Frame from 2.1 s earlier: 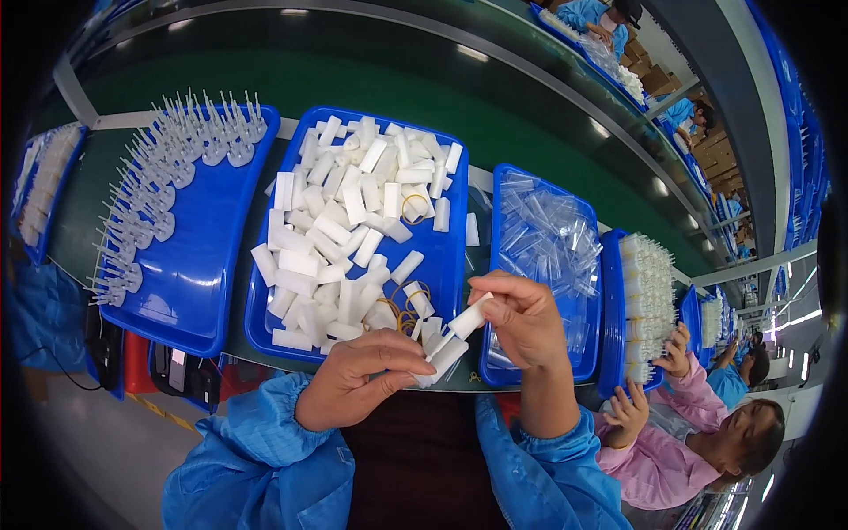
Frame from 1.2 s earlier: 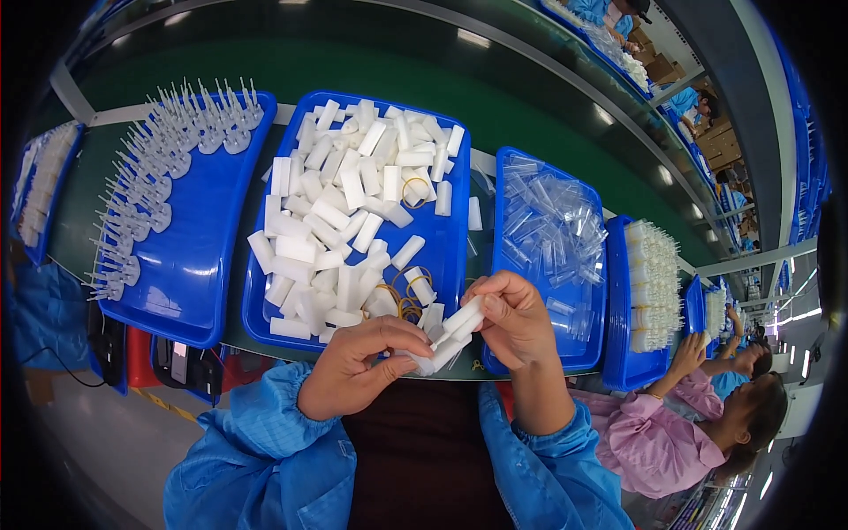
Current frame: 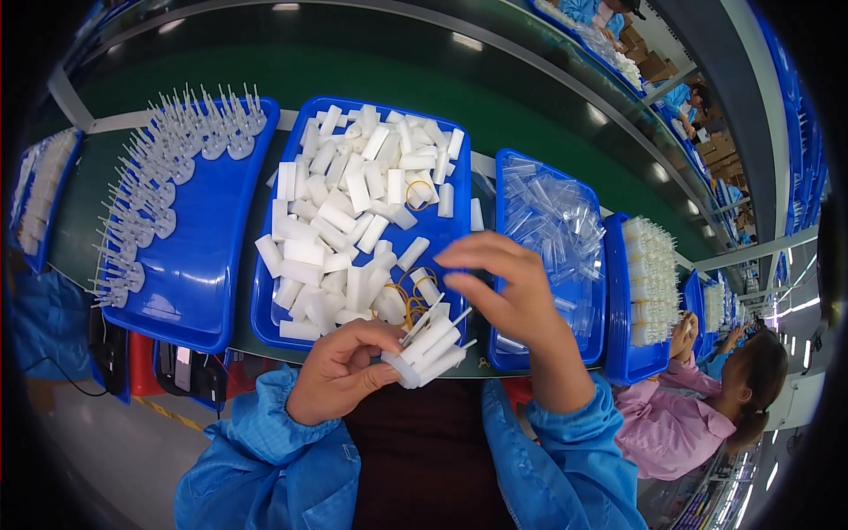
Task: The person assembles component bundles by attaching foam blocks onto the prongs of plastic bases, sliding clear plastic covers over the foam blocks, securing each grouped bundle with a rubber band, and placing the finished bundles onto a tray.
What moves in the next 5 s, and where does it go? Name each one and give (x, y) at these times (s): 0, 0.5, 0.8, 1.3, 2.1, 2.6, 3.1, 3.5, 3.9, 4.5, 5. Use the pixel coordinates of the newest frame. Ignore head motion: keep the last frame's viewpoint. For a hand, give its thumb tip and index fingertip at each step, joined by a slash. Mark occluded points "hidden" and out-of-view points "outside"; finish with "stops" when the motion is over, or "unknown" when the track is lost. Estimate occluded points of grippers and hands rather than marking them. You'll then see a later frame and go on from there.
pronged plastic base with foam blocks: (424, 355) (424, 346) (439, 351) (451, 357) (456, 373) (437, 344) (414, 330) (449, 348) (466, 362) (465, 363) (468, 377)
white foam block: (413, 253) (428, 251) (465, 277) (478, 299) (470, 361) hidden hidden hidden hidden hidden hidden
white foam block: (398, 215) (398, 215) (398, 215) (398, 215) (398, 215) (398, 215) (408, 222) (490, 268) (493, 296) (494, 309) (491, 348)
left hand: (397, 382)/(401, 352) (403, 375)/(407, 351) (416, 376)/(424, 357) (427, 383)/(438, 361) (437, 388)/(440, 362) (422, 374)/(416, 348) (401, 369)/(394, 343) (429, 383)/(435, 367) (444, 393)/(456, 378) (443, 388)/(452, 376) (443, 401)/(457, 387)
right hand: (452, 285)/(444, 262) (448, 256)/(433, 243) (476, 282)/(465, 266) (488, 302)/(476, 286) (484, 355)/(483, 341) (460, 301)/(450, 278) (409, 236)/(406, 205) (490, 238)/(460, 236) (503, 267)/(472, 253) (511, 279)/(480, 255) (499, 339)/(497, 324)

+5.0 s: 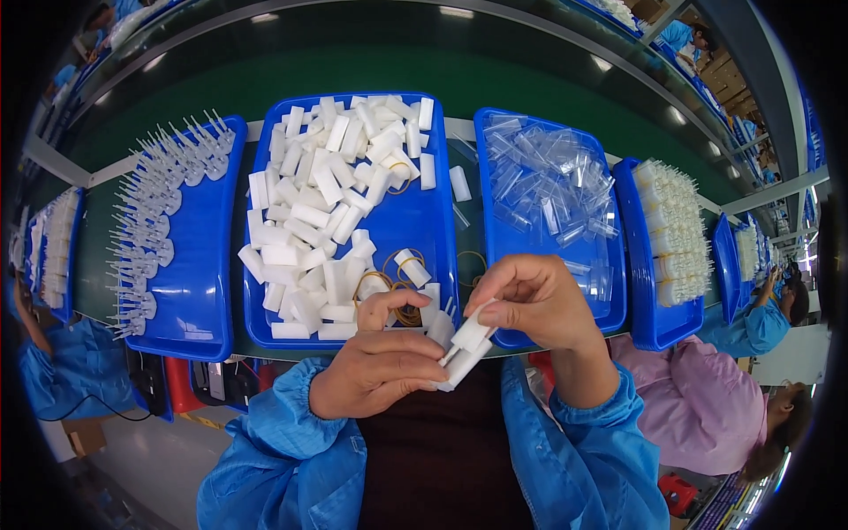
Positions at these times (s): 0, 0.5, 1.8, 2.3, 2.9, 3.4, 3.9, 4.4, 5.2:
pronged plastic base with foam blocks: (458, 362) (447, 326) (482, 317) (464, 297) (457, 295) (460, 293) (457, 295) (457, 292) (468, 302)
white foam block: (474, 330) (454, 307) hidden hidden hidden hidden hidden hidden hidden
clear plastic cover: hidden hidden (570, 263) (561, 281) (515, 286) (511, 291) (503, 295) (496, 293) (473, 315)
left hand: (434, 389)/(445, 374) (424, 344)/(437, 298) (485, 341)/(474, 313) (473, 316)/(474, 292) (469, 315)/(468, 289) (475, 308)/(470, 289) (467, 296)/(464, 291) (464, 302)/(459, 291) (458, 325)/(461, 248)
right hand: (482, 319)/(479, 302) (465, 312)/(467, 293) (572, 271)/(577, 253) (559, 286)/(566, 260) (519, 288)/(512, 258) (515, 296)/(510, 269) (506, 301)/(502, 273) (503, 294)/(504, 272) (482, 315)/(479, 299)

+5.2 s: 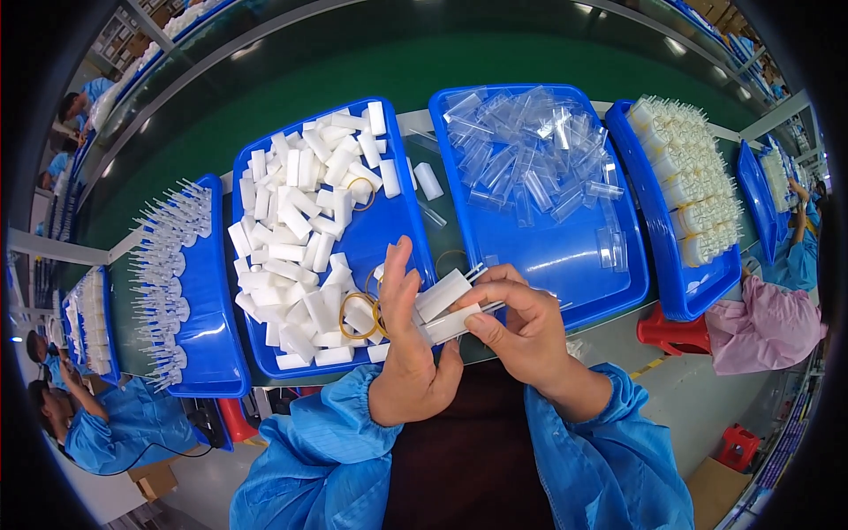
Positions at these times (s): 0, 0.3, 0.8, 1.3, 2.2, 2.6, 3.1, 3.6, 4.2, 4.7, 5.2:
clear plastic cover: hidden hidden hidden (565, 253) (498, 288) (495, 295) (496, 295) (497, 303) (492, 298) (494, 303) (468, 328)
left hand: (445, 333)/(414, 261) (448, 341)/(440, 290) (462, 338)/(455, 317) (460, 327)/(458, 303) (459, 323)/(454, 295) (458, 310)/(454, 296) (459, 312)/(451, 304) (465, 328)/(454, 312) (457, 325)/(445, 306) (464, 327)/(453, 309) (471, 345)/(422, 257)
right hand: (463, 323)/(459, 305) (467, 353)/(466, 327) (534, 300)/(547, 283) (564, 264)/(563, 235) (507, 283)/(496, 254) (502, 296)/(500, 266) (495, 295)/(493, 268) (496, 306)/(497, 279) (498, 300)/(489, 272) (490, 309)/(490, 289) (470, 332)/(468, 311)

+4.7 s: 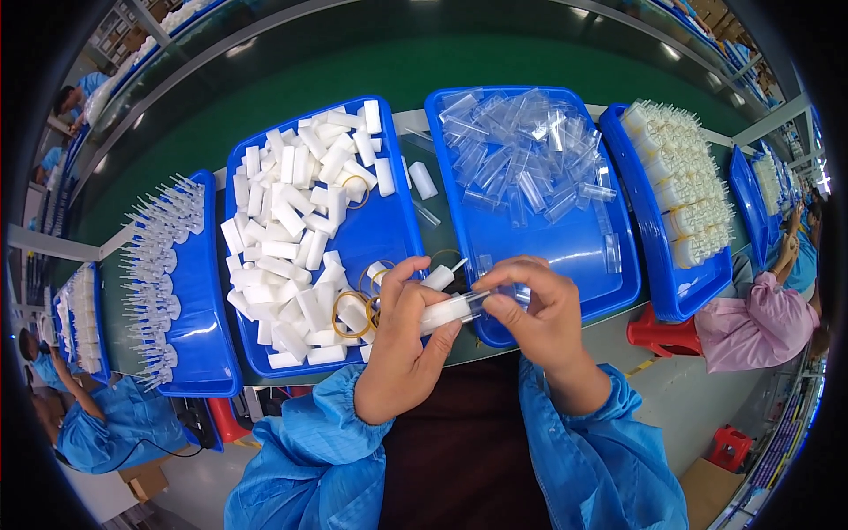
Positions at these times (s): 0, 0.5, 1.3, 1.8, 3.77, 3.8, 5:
pronged plastic base with foam blocks: (441, 303) (450, 312) (460, 328) (453, 321) (456, 315) stops
clear plastic cover: (488, 301) (461, 326) hidden hidden hidden hidden hidden
clear plastic cover: hidden hidden hidden (555, 235) (505, 293) (505, 293) (503, 303)
left hand: (457, 325)/(446, 307) (464, 343)/(416, 254) (460, 342)/(458, 318) (455, 337)/(448, 310) (467, 321)/(457, 308) (468, 323)/(457, 310) (463, 331)/(456, 313)
right hand: (484, 307)/(484, 287) (464, 330)/(462, 308) (540, 277)/(545, 265) (560, 242)/(564, 229) (504, 295)/(513, 268) (505, 294)/(514, 267) (500, 304)/(507, 282)

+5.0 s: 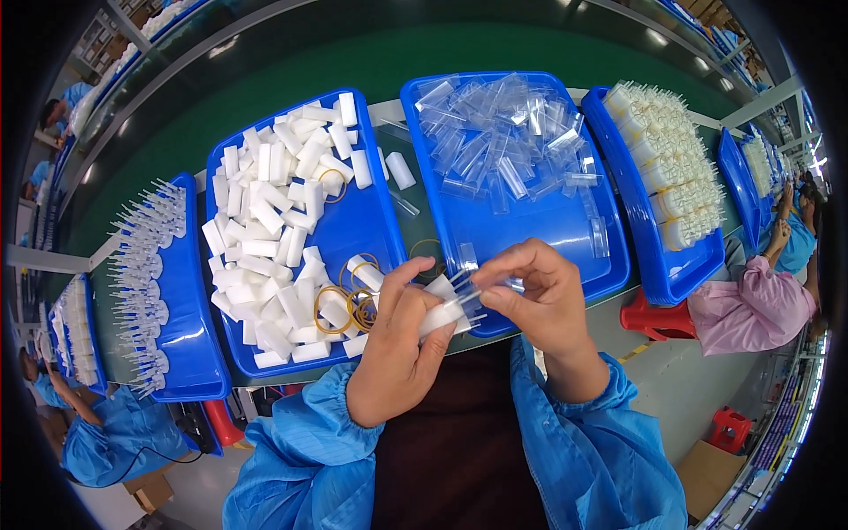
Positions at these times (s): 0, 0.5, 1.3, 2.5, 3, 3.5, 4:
pronged plastic base with foam blocks: (443, 309) (433, 317) (439, 318) hidden (434, 321) (420, 310) (425, 305)
clear plastic cover: (485, 294) (443, 329) hidden hidden hidden hidden hidden
clear plastic cover: hidden hidden hidden (540, 231) (558, 246) (503, 284) (479, 286)
left hand: (446, 324)/(438, 306) (433, 352)/(400, 279) (447, 330)/(443, 299) unknown
right hand: (482, 295)/(488, 272) (450, 328)/(457, 306) (461, 350)/(472, 330) (548, 255)/(552, 239) (545, 250)/(552, 231) (488, 294)/(492, 248) (474, 291)/(469, 254)

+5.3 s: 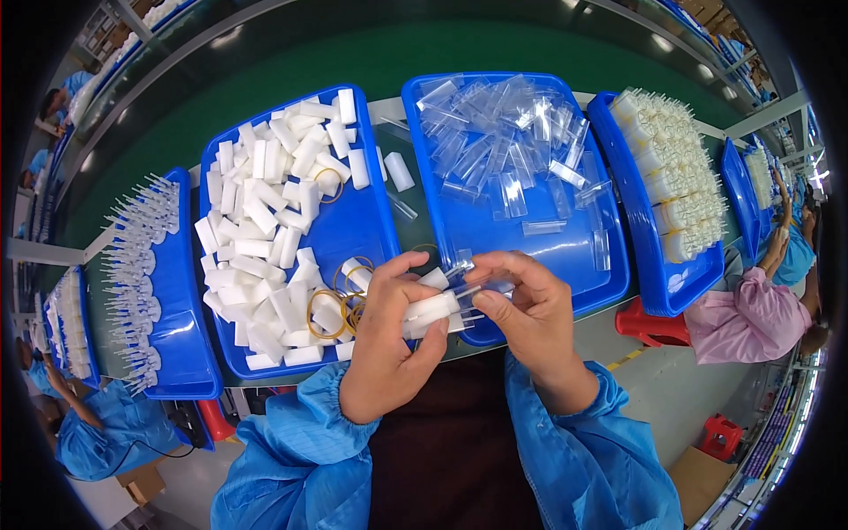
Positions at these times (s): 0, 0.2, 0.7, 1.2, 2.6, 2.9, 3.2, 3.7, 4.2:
pronged plastic base with foam blocks: (432, 306) (429, 306) (431, 318) (443, 323) (438, 304) (434, 305) (432, 307) (426, 307) (426, 301)
clear plastic cover: (481, 294) (484, 299) (465, 318) (460, 337) hidden hidden hidden hidden hidden
clear plastic cover: (543, 227) (543, 227) (543, 227) (543, 227) (531, 280) (492, 295) (490, 295) (482, 303) (481, 297)
left hand: (441, 320)/(434, 298) (433, 324)/(433, 296) (430, 341)/(424, 275) (451, 365)/(405, 284) (447, 327)/(445, 301) (445, 328)/(444, 301) (448, 327)/(443, 301) (440, 315)/(436, 303) (430, 317)/(429, 295)
right hand: (477, 295)/(476, 261) (468, 300)/(473, 267) (454, 327)/(458, 299) (447, 354)/(456, 318) (542, 280)/(541, 243) (499, 294)/(504, 253) (494, 290)/(491, 260) (489, 310)/(488, 282) (488, 296)/(487, 271)

